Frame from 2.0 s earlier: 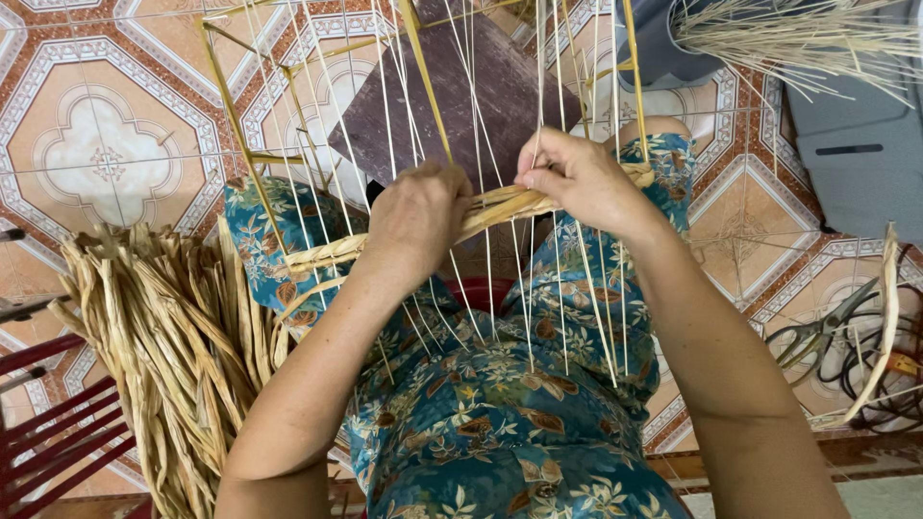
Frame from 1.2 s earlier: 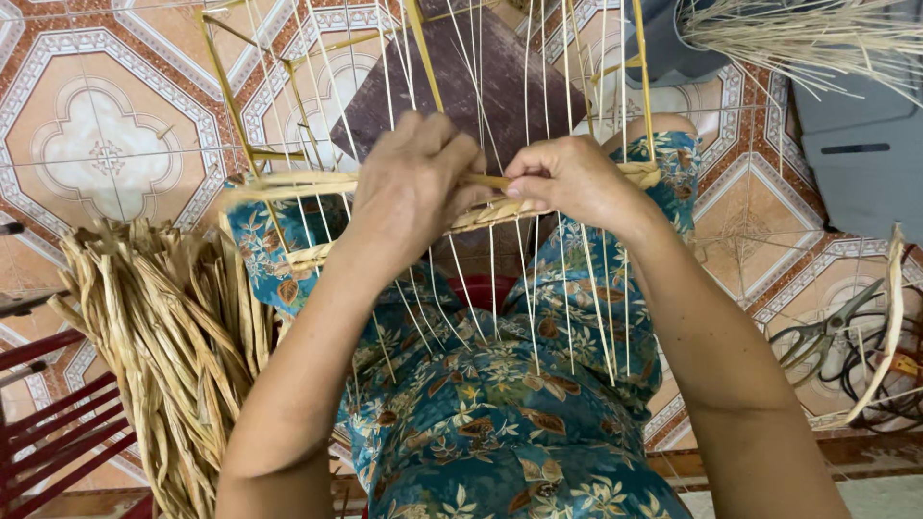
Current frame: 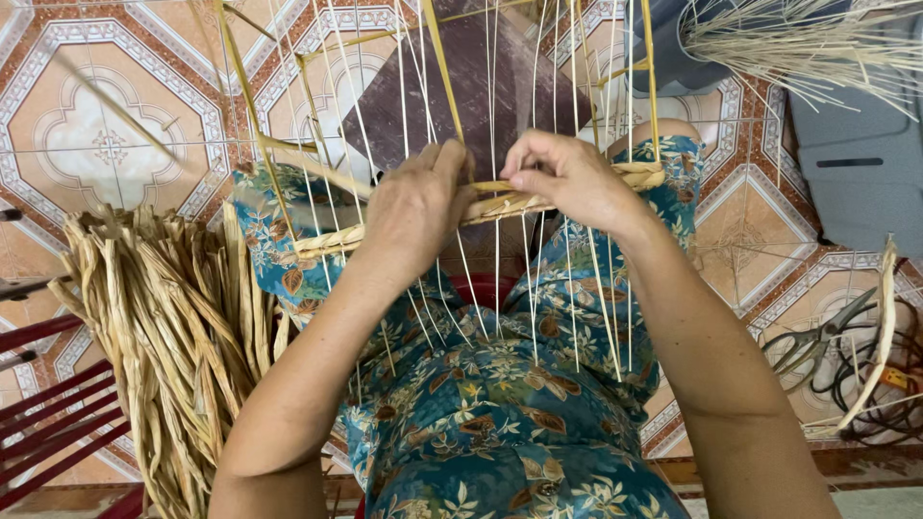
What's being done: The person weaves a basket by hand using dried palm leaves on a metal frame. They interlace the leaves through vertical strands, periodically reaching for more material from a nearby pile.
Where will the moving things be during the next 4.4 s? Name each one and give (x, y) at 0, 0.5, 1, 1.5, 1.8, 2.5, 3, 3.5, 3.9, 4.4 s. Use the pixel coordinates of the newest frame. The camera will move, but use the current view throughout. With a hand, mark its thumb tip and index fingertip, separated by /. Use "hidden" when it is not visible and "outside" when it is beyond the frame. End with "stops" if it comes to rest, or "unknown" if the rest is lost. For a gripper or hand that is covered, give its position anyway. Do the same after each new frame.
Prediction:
dried palm leaf weaving strand: (317, 169) (295, 285) (301, 279) (308, 277) (317, 269) (323, 272) (323, 265) (408, 199) (409, 93) (374, 314)
left hand: (472, 191)/(457, 166) (496, 209)/(490, 187) (505, 204)/(488, 204) (497, 168)/(477, 180) (519, 154)/(494, 167) (467, 205)/(457, 181) (478, 236)/(462, 200) (418, 201)/(422, 192) (477, 253)/(451, 209) (446, 215)/(434, 207)
right hand: (517, 179)/(512, 180) (533, 152)/(527, 147) (516, 201)/(503, 189) (510, 181)/(509, 185) (522, 166)/(519, 170) (504, 184)/(497, 175) (497, 173)/(500, 169) (488, 203)/(479, 193) (494, 183)/(498, 183) (481, 240)/(483, 236)

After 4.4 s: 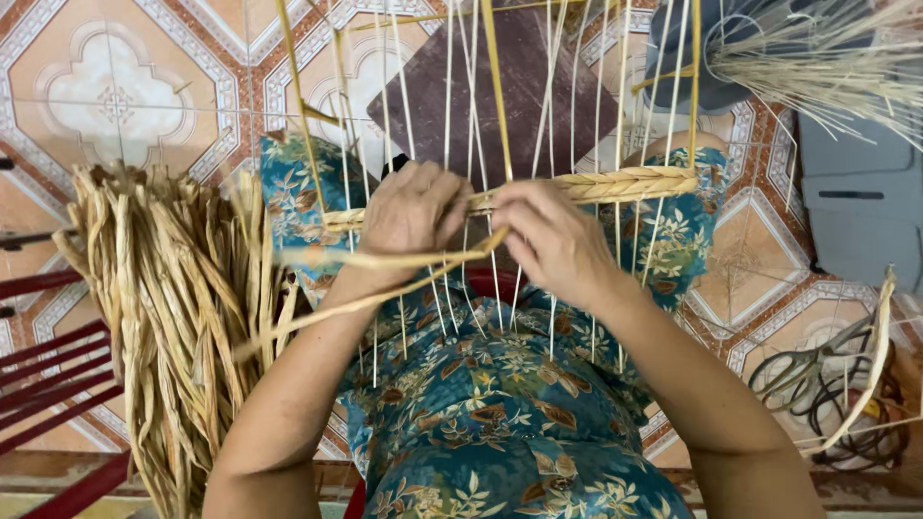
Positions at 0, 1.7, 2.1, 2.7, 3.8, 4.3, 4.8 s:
yellow metal basket frame with white strands and woven rim: (502, 136) (476, 137) (498, 137) stops
dried palm leaf weaving strand: (382, 296) (453, 297) (453, 297) (349, 274) (335, 267) (278, 287) (259, 309)
long dried palm leaf strip: hidden hidden (41, 235) (596, 126) (558, 94) (454, 183) (442, 87)
right hand: (502, 230)/(505, 225) (520, 314)/(498, 278) (578, 172)/(569, 151) (547, 177)/(546, 173) (535, 167)/(538, 171) (520, 186)/(508, 174) (518, 176)/(519, 176)

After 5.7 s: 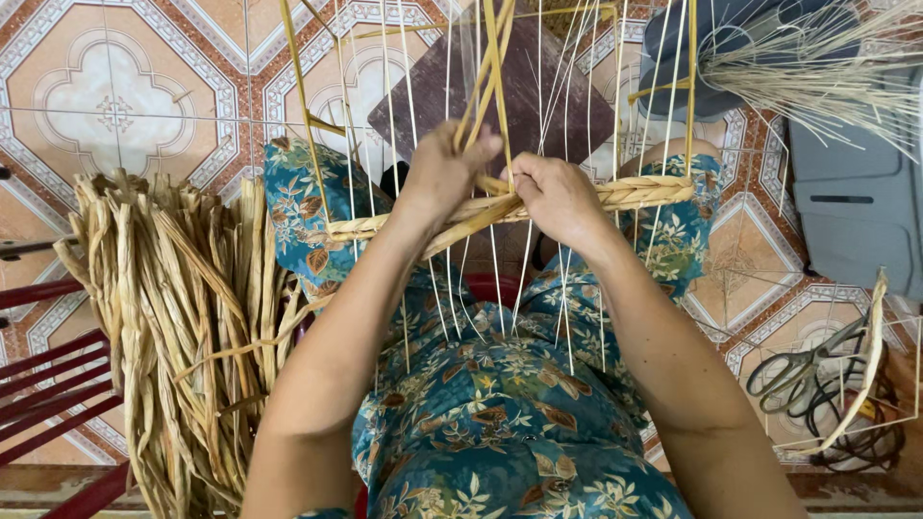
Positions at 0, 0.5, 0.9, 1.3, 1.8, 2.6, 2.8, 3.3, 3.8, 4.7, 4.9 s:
dried palm leaf weaving strand: (332, 303) (401, 271) (342, 305) (315, 256) (359, 297) (374, 282) (309, 314) (353, 119) (446, 76) (307, 260) (299, 248)
long dried palm leaf strip: (483, 79) (320, 200) (317, 196) (321, 190) (324, 175) (326, 184) (326, 190) (325, 158) (326, 176) (288, 243) (288, 244)
left hand: (496, 136)/(492, 144) (254, 159)/(298, 173) (486, 250)/(470, 219) (498, 199)/(497, 194) (510, 242)/(489, 212) (529, 226)/(506, 190) (518, 213)/(508, 200) (491, 182)/(471, 176) (473, 107)/(479, 135) (468, 234)/(472, 194) (456, 210)/(459, 198)
right hand: (517, 179)/(514, 189) (525, 177)/(520, 147) (525, 179)/(520, 146) (530, 177)/(521, 145) (523, 177)/(519, 145) (532, 175)/(519, 144) (535, 167)/(523, 144) (495, 182)/(500, 186) (512, 175)/(512, 171) (500, 175)/(500, 168) (497, 175)/(494, 172)

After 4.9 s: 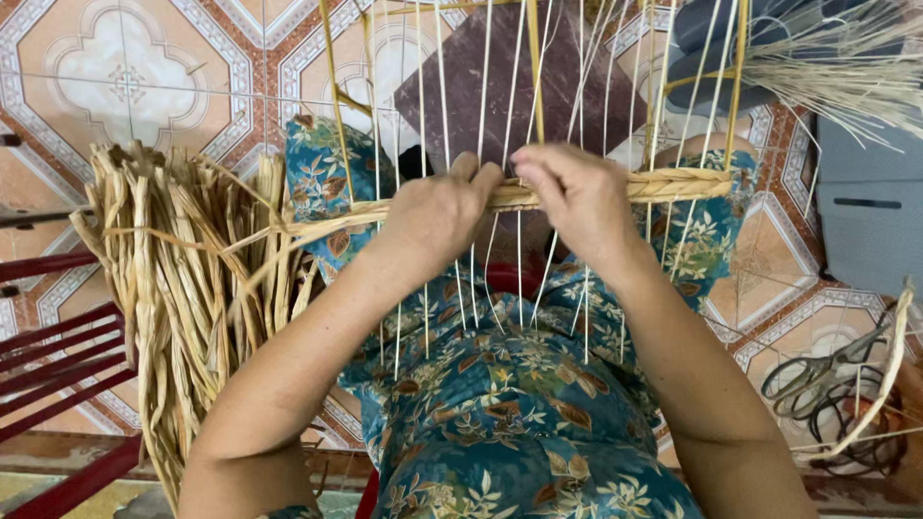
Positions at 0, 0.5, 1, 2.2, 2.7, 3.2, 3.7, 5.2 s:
dried palm leaf weaving strand: (310, 234) (409, 66) (378, 58) (331, 140) (269, 193) (261, 201) (289, 247) (461, 87)
long dried palm leaf strip: (303, 228) (290, 232) (292, 252) (253, 259) (301, 153) (385, 62) (282, 179) (276, 271)
left hand: (474, 199)/(477, 187) (493, 162)/(472, 179) (433, 97)/(476, 128) (445, 189)/(435, 193) (476, 191)/(452, 183) (427, 91)/(454, 137) (454, 195)/(440, 183) (452, 114)/(451, 143)
right hand: (519, 165)/(515, 162) (504, 173)/(507, 171) (515, 176)/(511, 179) (470, 205)/(464, 174) (489, 175)/(486, 170) (498, 159)/(493, 160) (475, 189)/(467, 189) (478, 160)/(468, 153)

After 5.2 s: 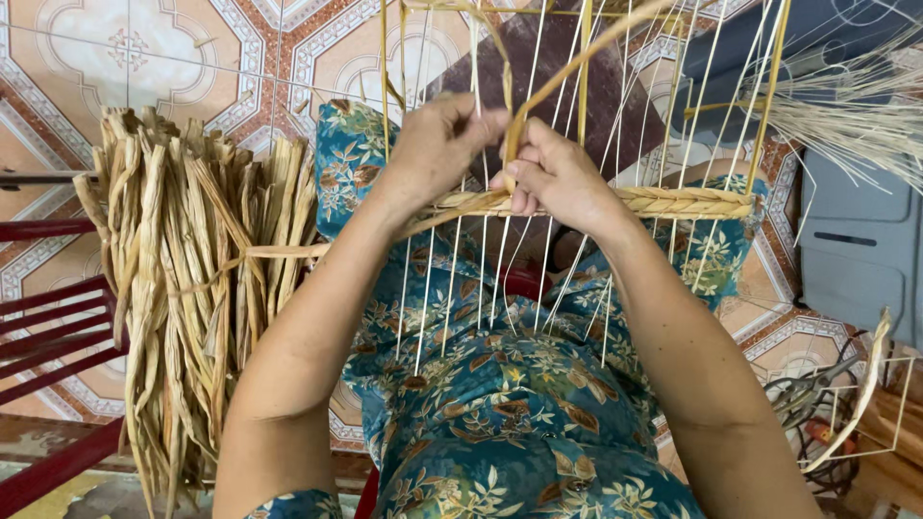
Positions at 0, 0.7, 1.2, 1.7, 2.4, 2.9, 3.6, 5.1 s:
dried palm leaf weaving strand: (508, 87) (318, 194) (280, 179) (394, 88) (266, 141) (298, 201) (395, 111) (308, 186)
long dried palm leaf strip: (303, 251) (290, 281) (266, 229) (321, 226) (245, 196) (247, 190) (334, 109) (261, 221)
left hand: (502, 111)/(493, 140) (408, 191)/(404, 186) (432, 205)/(428, 193) (454, 161)/(447, 175) (423, 187)/(409, 157) (426, 199)/(417, 191) (430, 158)/(427, 183) (390, 204)/(380, 194)
right hand: (515, 160)/(505, 152) (482, 170)/(480, 164) (484, 169)/(470, 157) (468, 175)/(472, 172) (460, 185)/(447, 174) (485, 134)/(481, 137) (448, 170)/(450, 170) (426, 187)/(418, 173)

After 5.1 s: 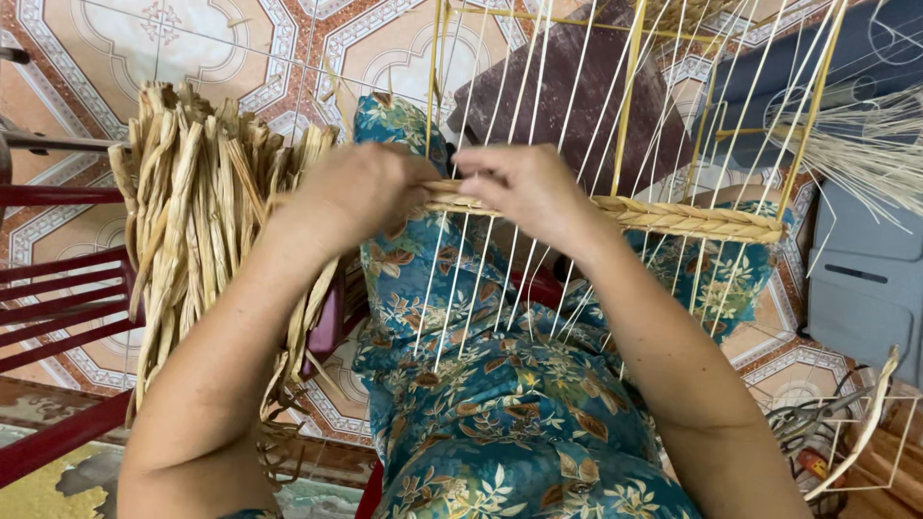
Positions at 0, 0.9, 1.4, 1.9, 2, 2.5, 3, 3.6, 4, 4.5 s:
dried palm leaf weaving strand: (353, 170) (334, 89) (295, 127) (366, 187) (332, 139) (447, 107) (414, 166) (345, 164) (323, 143) (337, 106)
long dried palm leaf strip: (310, 199) (294, 208) (268, 244) (266, 167) (238, 124) (333, 189) (343, 227) (364, 232) (364, 232) (314, 165)
left hand: (432, 196)/(422, 186) (436, 94)/(456, 133) (420, 201)/(412, 172) (413, 194)/(390, 173) (412, 206)/(380, 179) (426, 174)/(429, 179) (400, 148)/(410, 153) (290, 125)/(276, 131) (400, 267)/(402, 250) (408, 182)/(419, 191)
right hand: (468, 183)/(460, 169) (466, 166)/(463, 157) (454, 164)/(453, 159) (425, 193)/(427, 183) (438, 179)/(440, 181) (451, 152)/(466, 144) (446, 165)/(444, 175) (413, 195)/(431, 193) (392, 175)/(404, 173) (392, 155)/(405, 153)

